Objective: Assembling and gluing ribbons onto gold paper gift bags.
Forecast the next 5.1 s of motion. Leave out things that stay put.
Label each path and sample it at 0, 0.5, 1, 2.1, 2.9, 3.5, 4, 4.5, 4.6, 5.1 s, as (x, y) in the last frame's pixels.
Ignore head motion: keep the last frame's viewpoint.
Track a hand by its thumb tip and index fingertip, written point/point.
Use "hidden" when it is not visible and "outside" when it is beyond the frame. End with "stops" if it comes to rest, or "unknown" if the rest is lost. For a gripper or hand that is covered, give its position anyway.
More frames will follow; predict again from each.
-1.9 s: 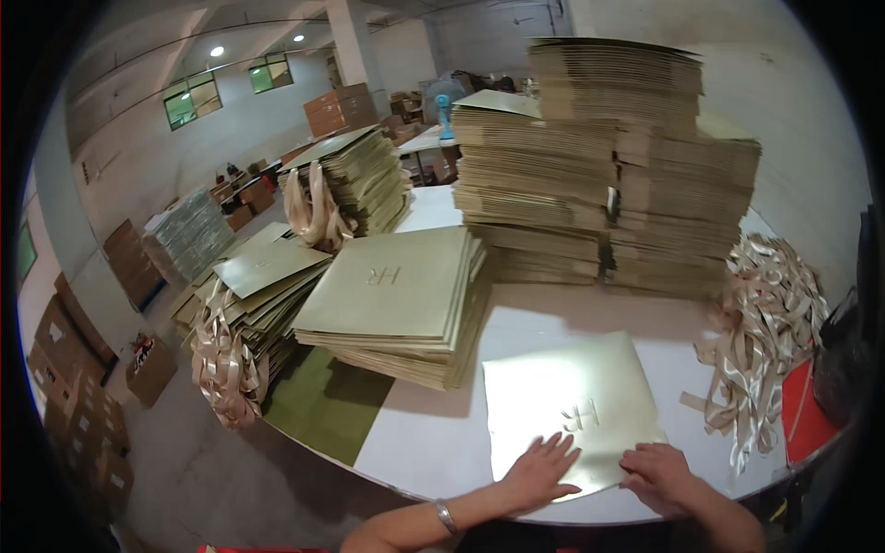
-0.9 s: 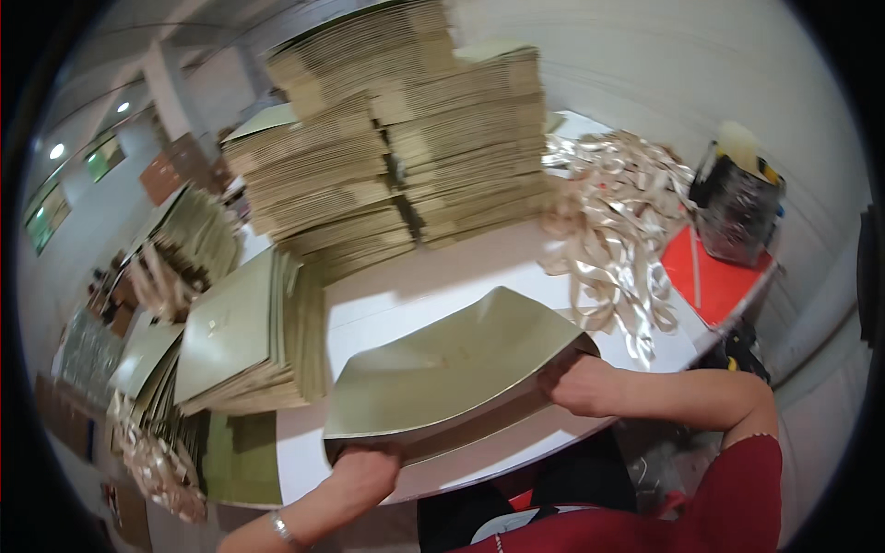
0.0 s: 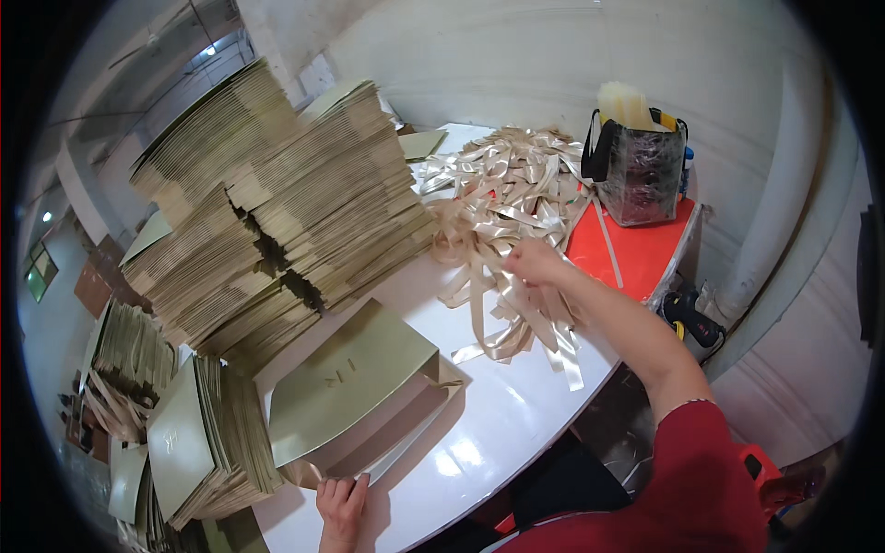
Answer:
gold paper gift bag: (359, 394) (355, 397) (355, 397) (369, 393) (371, 397) (324, 409) (321, 406) (318, 419) (318, 420) (327, 420)
champagne satin ribbon: (509, 283) (476, 381) (445, 433) (476, 500) (474, 523) (441, 483) (481, 519) (463, 535) stops
left hand: (365, 489)/(365, 478) (471, 449)/(472, 445) outside (410, 388)/(412, 394) (420, 414)/(421, 412) (422, 468)/(382, 429) (360, 474)/(362, 472) (352, 468)/(365, 471) (351, 470)/(364, 473) (360, 469)/(374, 474)
right hand: (503, 265)/(513, 275) (461, 370)/(451, 376) (497, 308)/(485, 311) (438, 397)/(441, 400) (433, 419)/(440, 426) (407, 455)/(411, 462) (364, 442)/(367, 432) (332, 455)/(342, 432) (333, 457)/(342, 435) (343, 463)/(355, 461)

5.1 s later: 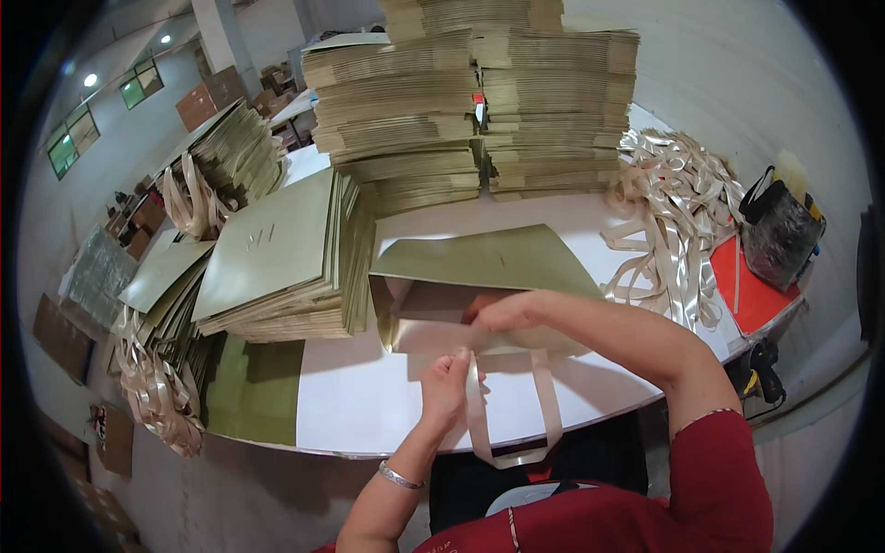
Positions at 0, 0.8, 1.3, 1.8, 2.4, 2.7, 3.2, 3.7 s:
gold paper gift bag: (481, 283) (518, 287) (514, 266) (512, 256) (519, 258) stops
champagne satin ribbon: (519, 459) (513, 457) (507, 458) (539, 443) (554, 452) (562, 447) (559, 445) (554, 447)
left hand: (465, 351)/(473, 362) (442, 387)/(448, 379) (444, 362)/(453, 353) (472, 333)/(469, 332) (472, 337)/(473, 335) stops
right hand: (459, 336)/(463, 341) (597, 352)/(590, 333) (593, 326)/(590, 318) (552, 349)/(555, 344) (558, 358)/(560, 354) (560, 306)/(563, 306) (529, 357)/(526, 342) (501, 382)/(505, 379)

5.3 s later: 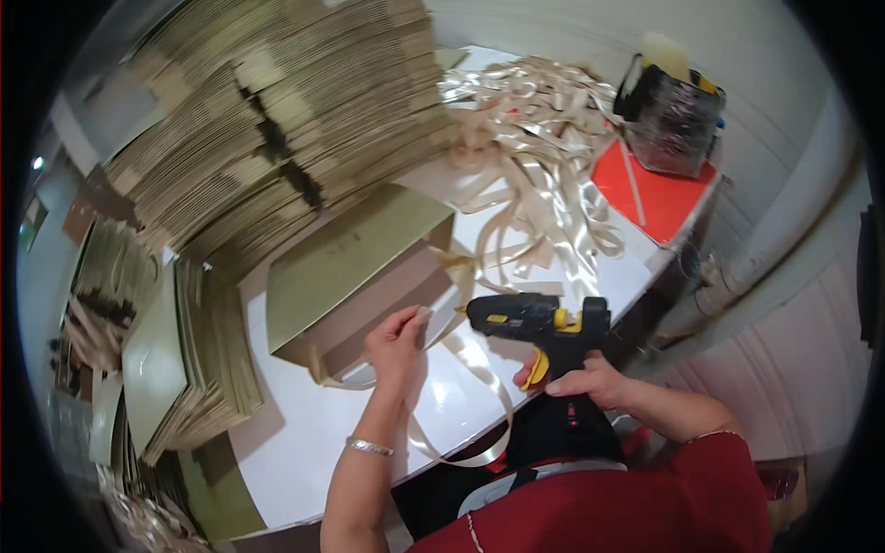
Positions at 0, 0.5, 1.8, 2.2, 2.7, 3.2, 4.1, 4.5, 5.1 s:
champagne satin ribbon: (473, 462) (470, 466) (425, 458) stops
black and yellow glue gun: (550, 332) (498, 339) (531, 336) (545, 334) (487, 366) (484, 385) (407, 381) (391, 380) (384, 377)
translucent glue stick: (633, 182) (633, 182) (621, 214) (715, 310) (687, 342) (673, 382) (548, 309) (498, 268) (497, 294)
left hand: (411, 319)/(412, 311) (412, 322)/(409, 307) (568, 421)/(560, 390) (592, 434)/(580, 398) (550, 409)/(530, 389) (564, 441)/(545, 401) (362, 402)/(360, 403) (364, 404)/(362, 406) (366, 409)/(365, 410)
right hand: (554, 389)/(535, 357) (509, 386)/(512, 376) (627, 241)/(617, 237) (681, 321)/(681, 310) (620, 344)/(617, 338) (528, 435)/(501, 349) (451, 420)/(445, 403) (450, 414)/(444, 398) (451, 415)/(436, 394)

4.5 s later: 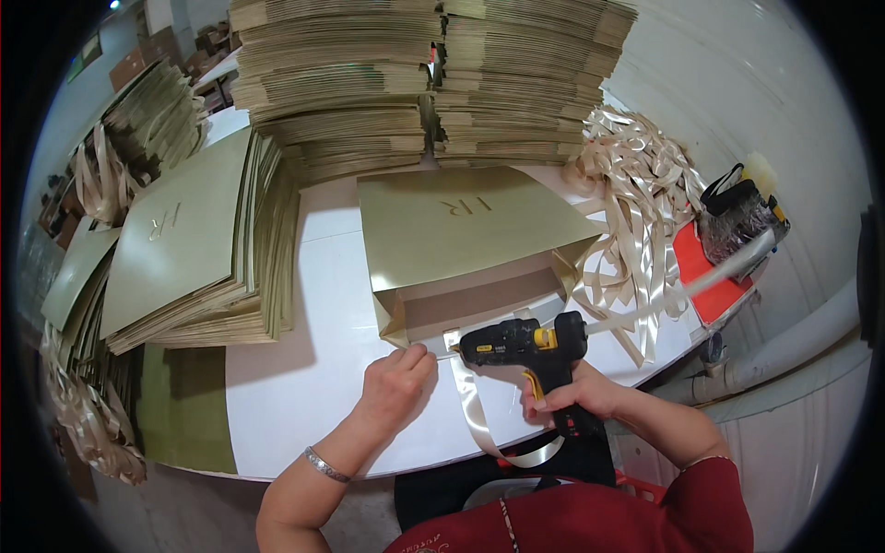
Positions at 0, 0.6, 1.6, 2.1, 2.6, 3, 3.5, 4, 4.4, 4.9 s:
gold paper gift bag: (470, 252) (467, 255) (466, 252) (465, 250) (463, 254) (479, 260) (479, 247) (462, 248) (455, 246) (452, 242)
champagne satin ribbon: (526, 460) (526, 460) (526, 460) (526, 460) (526, 460) (526, 460) (526, 460) (521, 446) (506, 463) (507, 461)
black and yellow glue gun: (535, 353) (538, 347) (570, 323) (505, 329) (582, 321) (707, 364) (723, 365) stops
translucent glue stick: (684, 292) (693, 309) (695, 366) (649, 325) (682, 390) (781, 427) (780, 351) stops
left hand: (425, 365)/(425, 367) (426, 371)/(428, 372) (432, 377)/(431, 378) (436, 377)/(432, 380) (430, 376)/(429, 378) (437, 369)/(434, 370) (430, 340)/(424, 346) (424, 321)/(420, 294) (426, 348)/(411, 332) (419, 339)/(403, 305)
right hand: (539, 404)/(529, 387) (543, 405)/(527, 381) (558, 377)/(558, 347) (499, 378)/(497, 363) (581, 362)/(591, 331) (684, 391)/(687, 369) (714, 366)/(725, 371) (521, 303)/(516, 292) (533, 315)/(534, 300) (534, 318)/(529, 278)

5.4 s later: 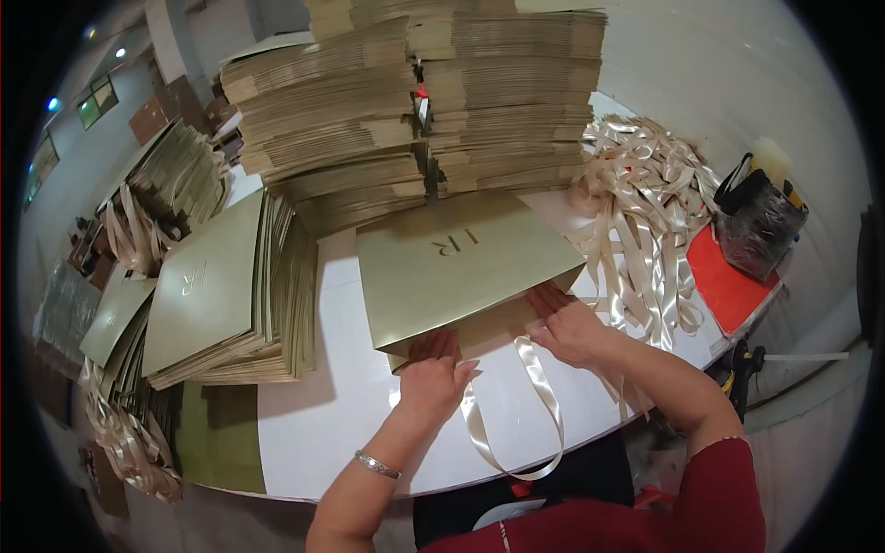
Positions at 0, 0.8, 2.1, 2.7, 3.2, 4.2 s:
gold paper gift bag: (465, 274) (429, 342) (450, 317) stops
champagne satin ribbon: (526, 476) (455, 336) (404, 213) (456, 239) stops
champagne satin ribbon: hidden hidden (602, 307) (625, 312) (628, 274) (514, 517)
left hand: (470, 363)/(451, 335) (487, 488)/(485, 448) (409, 360)/(415, 317) (568, 373)/(567, 351) (591, 376)/(585, 368) (386, 449)/(390, 448)
right hand: (530, 328)/(528, 304) (467, 403)/(454, 371) (577, 250)/(568, 242) (634, 202)/(625, 209) (648, 243)/(628, 229) (543, 377)/(539, 387)

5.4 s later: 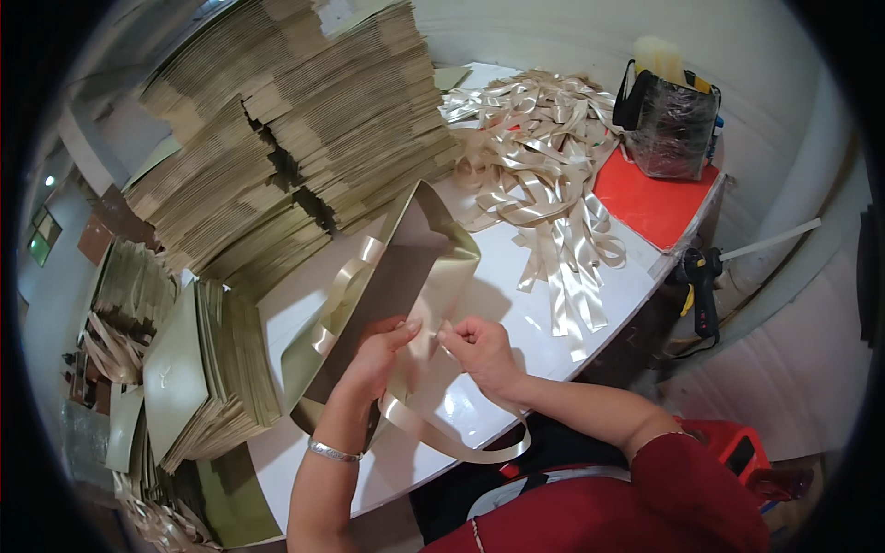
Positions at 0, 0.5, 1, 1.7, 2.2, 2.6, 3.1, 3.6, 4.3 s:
gold paper gift bag: (387, 307) (381, 336) (354, 326) (363, 316) (358, 320) (366, 318) (362, 318) (374, 312) (367, 306)
champagne satin ribbon: (343, 276) (351, 278) (348, 252) (353, 253) (364, 257) (364, 257) (364, 257) (380, 249) (375, 232)
champagne satin ribbon: (477, 455) (460, 482) (452, 443) (473, 473) (464, 482) (469, 476) (462, 482) (464, 479) (490, 458)
left hand: (416, 321)/(424, 326) (428, 360)/(422, 354) (460, 411)/(424, 342) (351, 416)/(360, 415) (362, 393)/(378, 395) (362, 389)/(376, 397) (367, 395)/(381, 397) (370, 423)/(366, 416) (362, 404)/(358, 398)
right hand: (440, 337)/(446, 347) (439, 369)/(449, 385) (427, 382)/(423, 396) (361, 387)/(363, 374) (336, 380)/(346, 366) (335, 373)/(345, 367) (380, 379)/(379, 380) (421, 384)/(398, 358) (436, 337)/(431, 323)

